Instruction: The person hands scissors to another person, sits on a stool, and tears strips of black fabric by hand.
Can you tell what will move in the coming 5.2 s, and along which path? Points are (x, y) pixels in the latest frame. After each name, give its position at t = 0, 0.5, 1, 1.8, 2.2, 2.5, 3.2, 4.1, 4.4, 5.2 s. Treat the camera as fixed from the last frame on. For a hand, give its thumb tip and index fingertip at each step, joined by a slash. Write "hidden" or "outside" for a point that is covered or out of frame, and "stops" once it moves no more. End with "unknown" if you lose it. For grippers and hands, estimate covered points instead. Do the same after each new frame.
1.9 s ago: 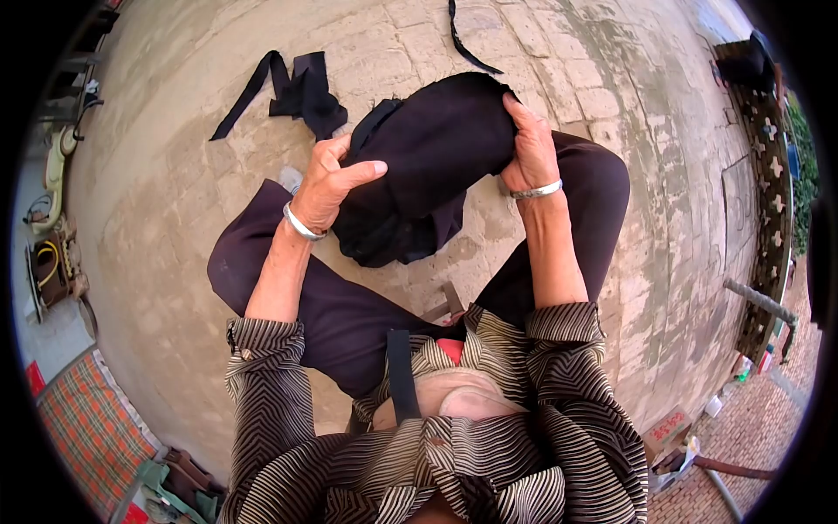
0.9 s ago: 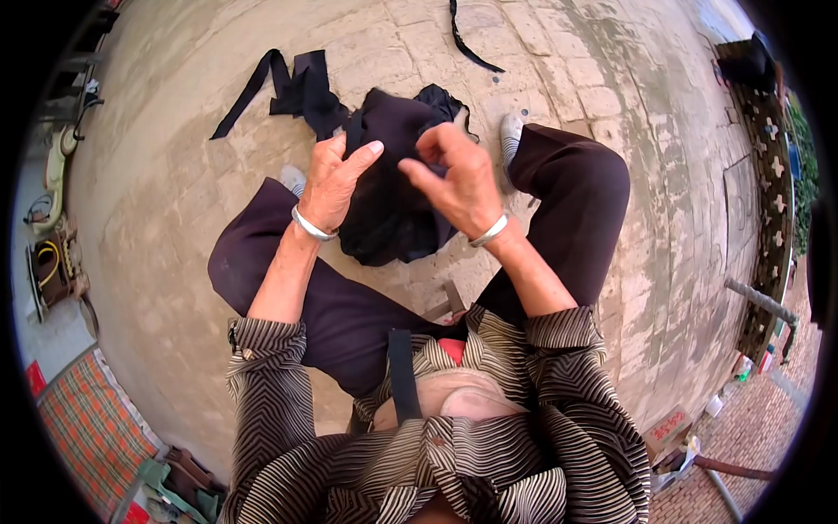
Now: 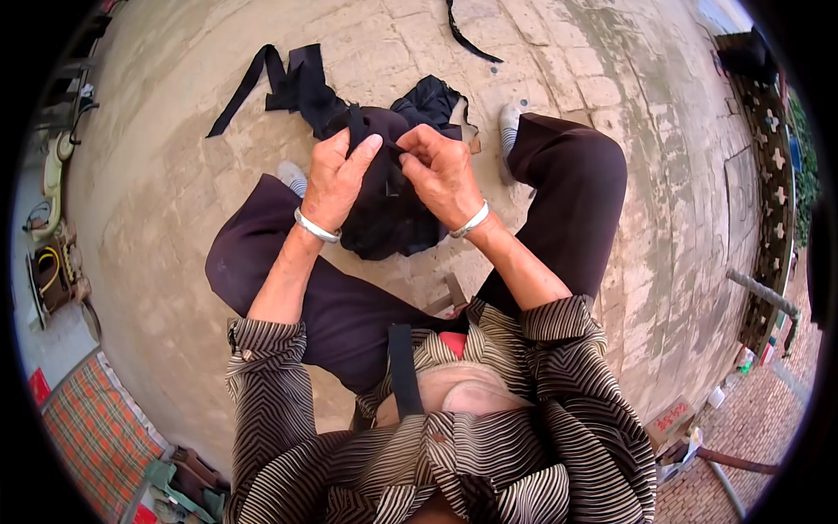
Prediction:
black fabric garment: (390, 181) (390, 176) (400, 178) (410, 166) (397, 174) (399, 175) (389, 156) (402, 176) (397, 180) (397, 168)
left hand: (380, 136)/(365, 156) (385, 156)/(386, 150) (387, 180)/(372, 186) (404, 179)/(386, 189) (390, 168)/(384, 183) (393, 168)/(365, 189) (400, 174)/(388, 193) (378, 161)/(393, 159) (380, 148)/(396, 142) (391, 148)/(394, 143)
right hand: (403, 158)/(405, 149) (411, 148)/(411, 141) (422, 159)/(422, 159) (436, 149)/(429, 149) (422, 154)/(416, 151) (412, 159)/(404, 148) (414, 147)/(407, 146) (443, 124)/(431, 124) (426, 137)/(416, 137) (417, 151)/(413, 142)

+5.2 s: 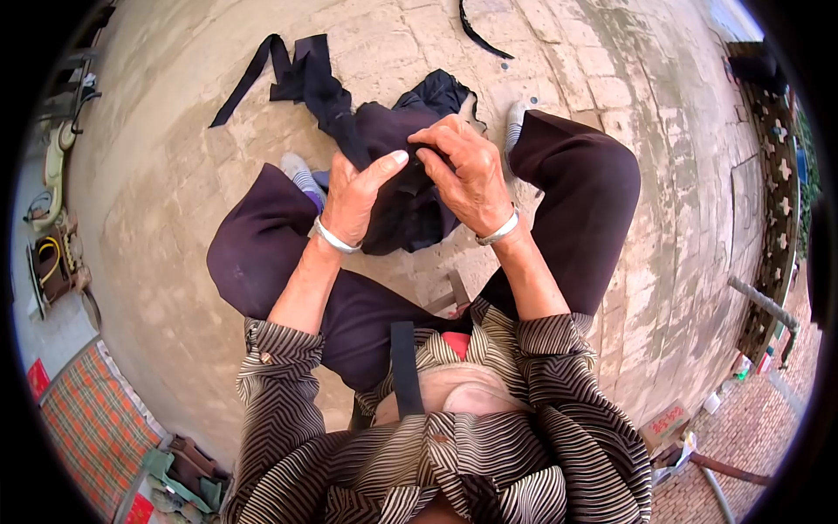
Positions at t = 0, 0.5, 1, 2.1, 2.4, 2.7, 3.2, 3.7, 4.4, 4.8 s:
black fabric garment: (406, 170) (403, 173) (406, 176) (403, 156) (407, 157) (409, 158) (412, 182) (407, 182) (416, 187) (419, 184)
left hand: (400, 149)/(404, 144) (400, 158)/(411, 147) (407, 168)/(415, 160) (419, 178)/(409, 183) (420, 189)/(410, 196) (410, 189)/(413, 187) (391, 174)/(402, 158) (364, 154)/(378, 138) (380, 152)/(374, 140) (406, 172)/(404, 164)
right hand: (427, 153)/(424, 143) (428, 151)/(426, 139) (431, 160)/(425, 149) (439, 170)/(442, 170) (443, 165)/(440, 160) (446, 147)/(438, 144) (460, 147)/(445, 150) (446, 159)/(437, 159) (432, 154)/(422, 152) (440, 147)/(423, 144)

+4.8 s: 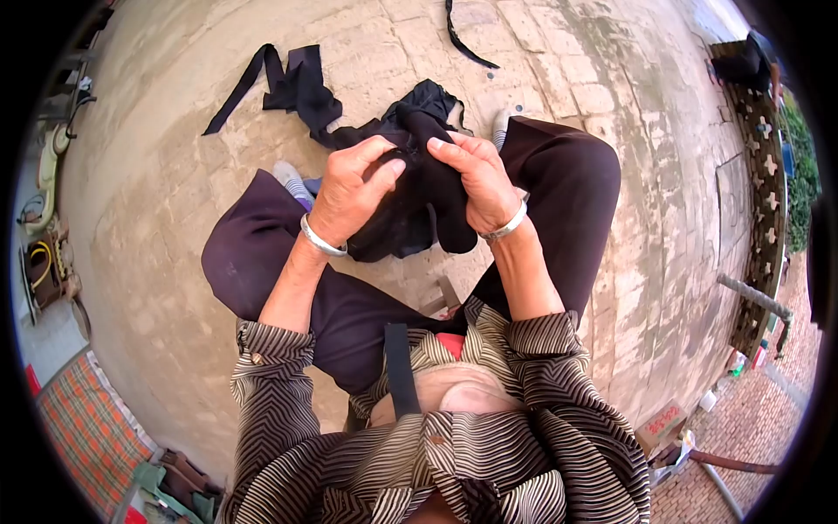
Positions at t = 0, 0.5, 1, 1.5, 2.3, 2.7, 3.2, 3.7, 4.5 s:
black fabric garment: (412, 177) (416, 172) (416, 179) (384, 142) (389, 133) (385, 136) (388, 136) (378, 131) (369, 138)
left hand: (400, 166)/(398, 159) (398, 158)/(401, 163) (401, 175)/(403, 175) (395, 196)/(386, 192) (381, 163)/(392, 163) (376, 171)/(390, 177) (382, 173)/(393, 175) (360, 247)/(356, 238) (235, 241)/(225, 234)
right hand: (432, 142)/(416, 140) (435, 153)/(431, 137) (435, 190)/(425, 171) (427, 188)/(431, 177) (420, 157)/(417, 131) (410, 162)/(405, 144) (417, 171)/(413, 160) (437, 225)/(446, 212) (512, 136)/(515, 123)

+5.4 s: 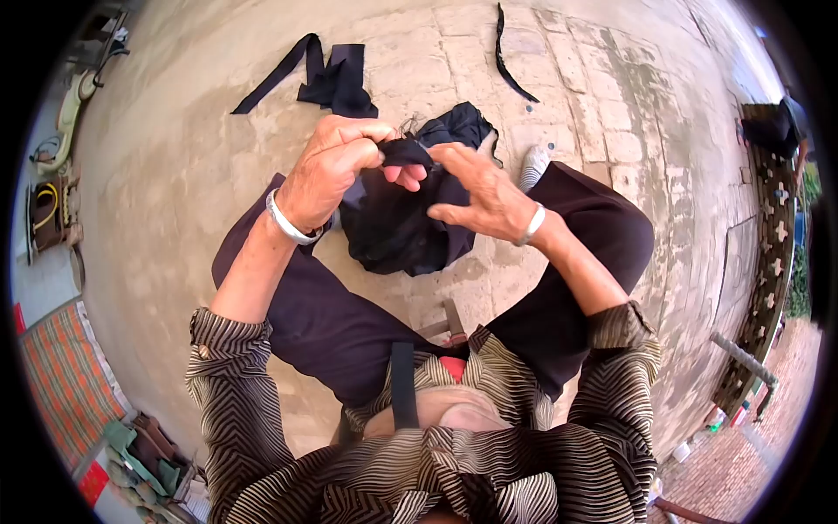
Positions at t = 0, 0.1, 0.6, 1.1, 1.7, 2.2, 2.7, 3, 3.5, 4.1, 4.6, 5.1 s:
black fabric garment: (406, 203) (406, 208) (416, 193) (432, 189) (431, 189) (425, 182) (427, 182) (427, 184) (427, 194) (454, 218) (458, 219) (412, 179)
left hand: (371, 162)/(391, 173) (377, 157)/(398, 170) (368, 137)/(379, 153) (437, 159)/(440, 157) (424, 156)/(439, 172) (382, 146)/(384, 134) (417, 159)/(434, 157) (410, 156)/(378, 182) (424, 148)/(428, 150) (448, 198)/(438, 188) (462, 180)/(450, 182) (448, 183)/(436, 196)
right hand: (437, 207)/(431, 160) (421, 201)/(418, 174) (475, 133)/(469, 140) (497, 127)/(477, 142) (484, 129)/(461, 157) (499, 123)/(477, 153) (475, 131)/(455, 163) (476, 131)/(455, 160) (465, 132)/(455, 149) (478, 110)/(467, 131) (513, 91)/(511, 104) (512, 72)/(511, 81)

